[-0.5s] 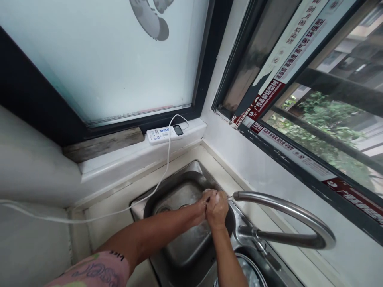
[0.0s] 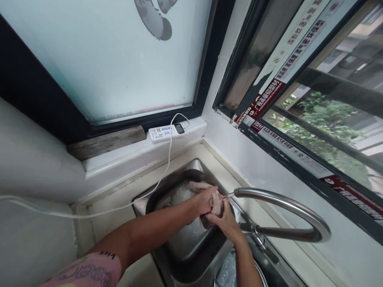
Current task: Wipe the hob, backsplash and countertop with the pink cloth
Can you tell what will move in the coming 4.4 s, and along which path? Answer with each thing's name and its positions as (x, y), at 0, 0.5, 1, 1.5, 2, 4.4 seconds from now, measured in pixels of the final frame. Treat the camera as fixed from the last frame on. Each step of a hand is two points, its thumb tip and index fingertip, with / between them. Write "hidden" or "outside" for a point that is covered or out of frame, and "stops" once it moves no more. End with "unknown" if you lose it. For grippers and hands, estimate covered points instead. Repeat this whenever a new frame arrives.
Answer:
pink cloth: (213, 203) (217, 208) (211, 210) (204, 209) stops
right hand: (212, 213)/(218, 198) (222, 198)/(220, 196) (221, 201)/(218, 201) (208, 197)/(208, 198) (213, 188)/(211, 189) (203, 220)/(199, 216)

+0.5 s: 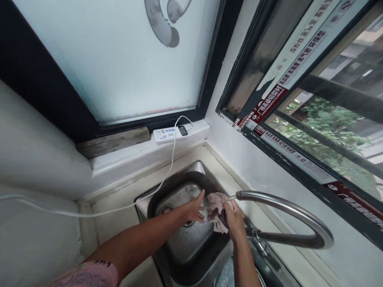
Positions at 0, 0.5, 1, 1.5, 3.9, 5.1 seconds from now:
pink cloth: (218, 210) (212, 213) (205, 211) (209, 210) (207, 211) (213, 204)
right hand: (223, 201)/(221, 199) (223, 204)/(220, 203) (209, 200)/(209, 201) (215, 190)/(213, 191) (204, 222)/(200, 219) (222, 198)/(215, 195)

